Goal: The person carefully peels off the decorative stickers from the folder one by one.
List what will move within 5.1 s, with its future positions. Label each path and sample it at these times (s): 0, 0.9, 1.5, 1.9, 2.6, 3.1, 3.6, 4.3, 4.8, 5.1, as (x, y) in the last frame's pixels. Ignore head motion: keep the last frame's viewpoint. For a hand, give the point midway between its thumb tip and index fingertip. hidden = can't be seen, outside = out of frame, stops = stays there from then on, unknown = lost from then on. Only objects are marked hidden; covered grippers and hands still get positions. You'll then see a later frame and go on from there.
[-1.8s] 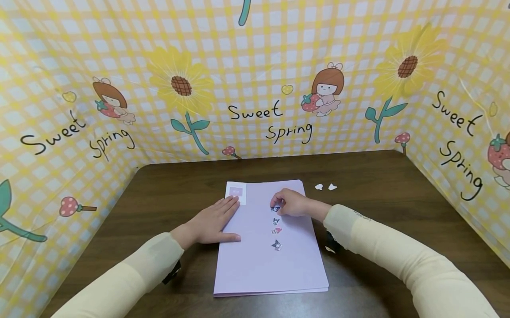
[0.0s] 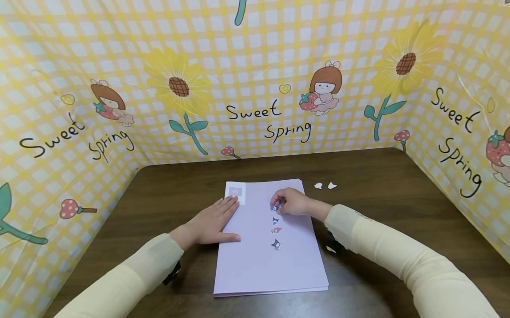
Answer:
dark purple cartoon sticker: (275, 208) (274, 208) (278, 206) (282, 202) (300, 192) (326, 183) (345, 182) (345, 185) stops
right hand: (266, 209) (268, 208) (271, 203) (274, 202) (293, 192) (318, 182) (336, 181) (336, 184) stops

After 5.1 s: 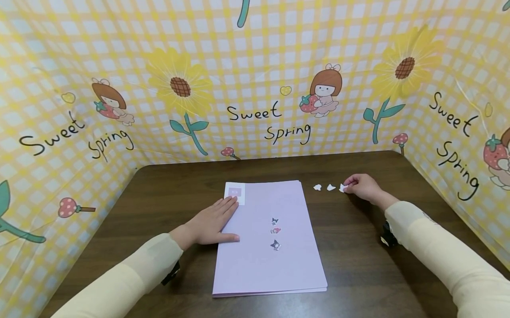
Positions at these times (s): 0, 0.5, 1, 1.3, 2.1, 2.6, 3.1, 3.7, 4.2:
right hand: (334, 188) (334, 188) (335, 188) (335, 188) (335, 182) (318, 184) (292, 196) (270, 210) (266, 218)

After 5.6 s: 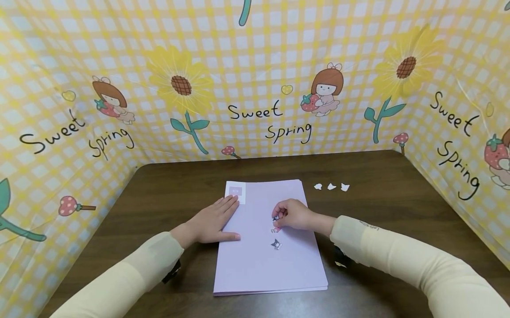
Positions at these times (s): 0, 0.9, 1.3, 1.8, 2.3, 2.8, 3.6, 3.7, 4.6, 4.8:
small black and teal cartoon sticker: (276, 219) (276, 219) (276, 218) (277, 212) (283, 209) (291, 203) (309, 191) (313, 189) (352, 182) (356, 183)
right hand: (265, 220) (265, 221) (266, 218) (268, 214) (275, 208) (284, 203) (301, 192) (305, 191) (342, 182) (344, 183)

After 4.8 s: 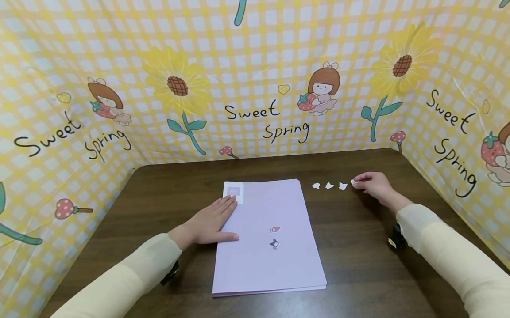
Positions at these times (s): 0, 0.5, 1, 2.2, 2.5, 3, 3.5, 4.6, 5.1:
right hand: (342, 182) (344, 185) (345, 187) (335, 180) (316, 184) (291, 197) (273, 215) (266, 229) (266, 230)

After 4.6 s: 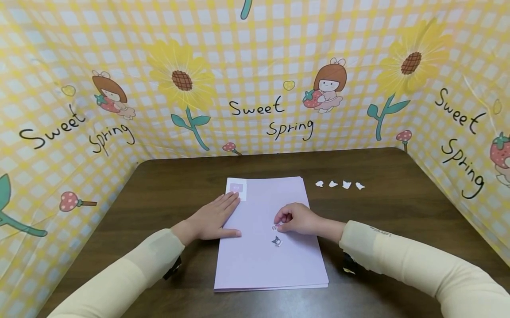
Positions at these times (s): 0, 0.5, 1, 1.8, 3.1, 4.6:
pink cartoon sticker: (277, 227) (276, 227) (277, 227) (277, 226) (277, 227) (287, 212)
right hand: (268, 226) (269, 226) (268, 226) (269, 227) (269, 226) (280, 211)

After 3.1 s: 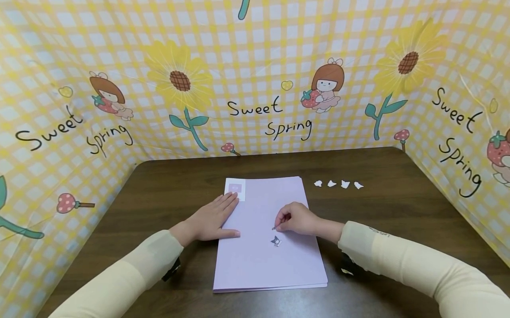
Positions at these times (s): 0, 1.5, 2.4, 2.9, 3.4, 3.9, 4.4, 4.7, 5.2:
pink cartoon sticker: (276, 227) (285, 212) (337, 186) (362, 180) (370, 181) stops
right hand: (268, 227) (278, 211) (326, 185) (351, 179) (359, 179) (360, 181) stops

